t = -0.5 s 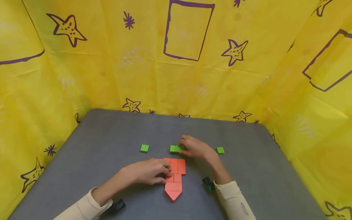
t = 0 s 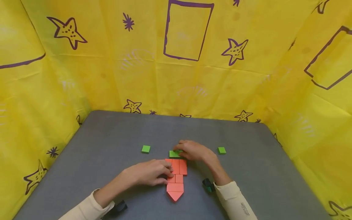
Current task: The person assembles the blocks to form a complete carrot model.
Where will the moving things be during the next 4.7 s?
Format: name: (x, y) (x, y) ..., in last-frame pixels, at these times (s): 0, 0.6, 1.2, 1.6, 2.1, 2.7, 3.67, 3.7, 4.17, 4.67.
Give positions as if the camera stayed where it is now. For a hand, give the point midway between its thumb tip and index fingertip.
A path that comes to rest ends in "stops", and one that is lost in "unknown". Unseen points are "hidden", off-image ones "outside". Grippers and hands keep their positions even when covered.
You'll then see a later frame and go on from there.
small green square block: (222, 150) (222, 150) (222, 150) (222, 150) (222, 150) (222, 150) (190, 147) (189, 147) (184, 151) (185, 151)
right hand: (174, 155) (175, 157) (175, 156) (175, 157) (177, 154) (220, 151) (190, 148) (189, 148) (183, 153) (182, 154)

